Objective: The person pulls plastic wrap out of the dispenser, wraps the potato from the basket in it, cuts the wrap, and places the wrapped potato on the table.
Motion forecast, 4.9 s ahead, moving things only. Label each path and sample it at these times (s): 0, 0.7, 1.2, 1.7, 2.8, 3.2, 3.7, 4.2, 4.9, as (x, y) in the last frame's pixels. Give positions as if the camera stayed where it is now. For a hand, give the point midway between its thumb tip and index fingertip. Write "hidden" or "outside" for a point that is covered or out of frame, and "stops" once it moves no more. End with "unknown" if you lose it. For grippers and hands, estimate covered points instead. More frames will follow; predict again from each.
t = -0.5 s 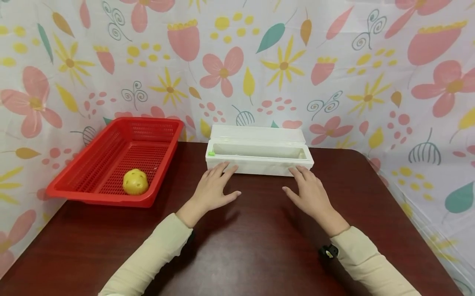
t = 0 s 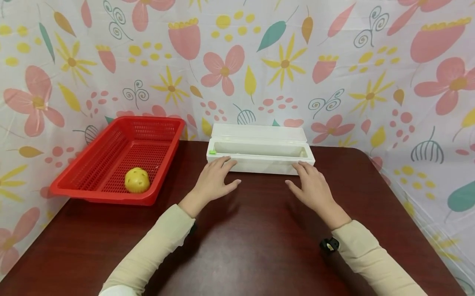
left hand: (246, 171) (244, 162) (243, 156) (243, 151) (244, 146) (245, 148) (244, 150) (243, 152) (243, 155)
right hand: (298, 173) (302, 165) (303, 159) (300, 154) (296, 148) (295, 148) (293, 151) (292, 153) (290, 158)

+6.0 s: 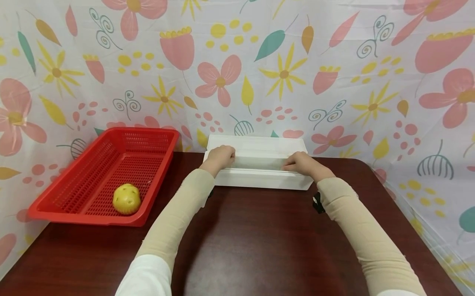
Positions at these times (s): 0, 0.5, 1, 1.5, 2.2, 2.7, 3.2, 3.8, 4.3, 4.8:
left hand: (239, 160) (239, 160) (232, 162) (228, 161) (229, 163) (231, 161) (231, 161) (227, 164) stops
right hand: (290, 170) (291, 170) (296, 170) (299, 169) (301, 167) (301, 163) (304, 165) stops

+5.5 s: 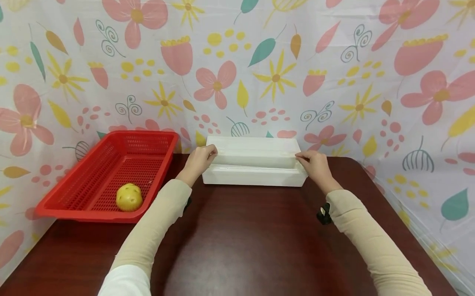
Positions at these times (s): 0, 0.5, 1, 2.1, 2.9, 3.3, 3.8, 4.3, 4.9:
clear plastic wrap: (256, 159) (257, 157) (257, 157) (258, 159) (258, 162) (260, 160) (261, 162) (264, 171) (264, 181)
left hand: (224, 155) (224, 151) (222, 149) (220, 154) (217, 157) (217, 154) (215, 156) (212, 169) (209, 185)
right hand: (304, 157) (308, 153) (311, 153) (319, 158) (323, 162) (329, 159) (333, 161) (339, 179) (340, 198)

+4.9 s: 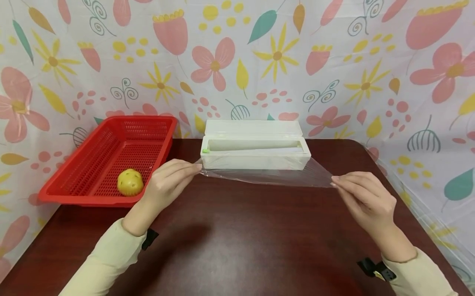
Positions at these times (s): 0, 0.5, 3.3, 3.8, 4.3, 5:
clear plastic wrap: (264, 167) (268, 168) (262, 211) (261, 218) (261, 223) (259, 224)
left hand: (208, 172) (209, 168) (195, 265) (199, 280) (204, 280) (210, 284)
right hand: (343, 183) (355, 183) unknown

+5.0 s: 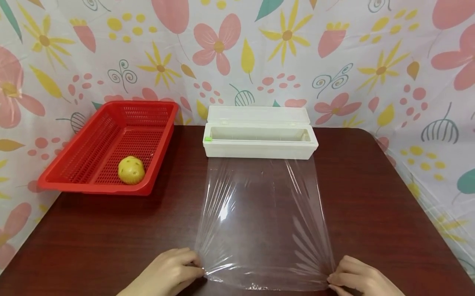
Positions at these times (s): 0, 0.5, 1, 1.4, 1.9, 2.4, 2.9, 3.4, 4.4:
left hand: (212, 277) (211, 274) (212, 273) (215, 273) (217, 272) (217, 272) (216, 272) (215, 273) (176, 199)
right hand: (336, 287) (332, 285) (328, 284) (325, 280) (325, 278) (331, 275) (327, 277) (330, 275) (333, 272)

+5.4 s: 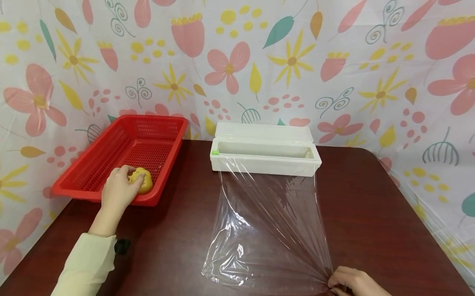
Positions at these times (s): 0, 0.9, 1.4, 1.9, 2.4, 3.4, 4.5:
yellow potato: (140, 180) (141, 180) (141, 180) (140, 177) (141, 176) (141, 175) (146, 158)
left hand: (146, 173) (149, 174) (148, 173) (146, 170) (150, 171) (150, 177) (153, 160)

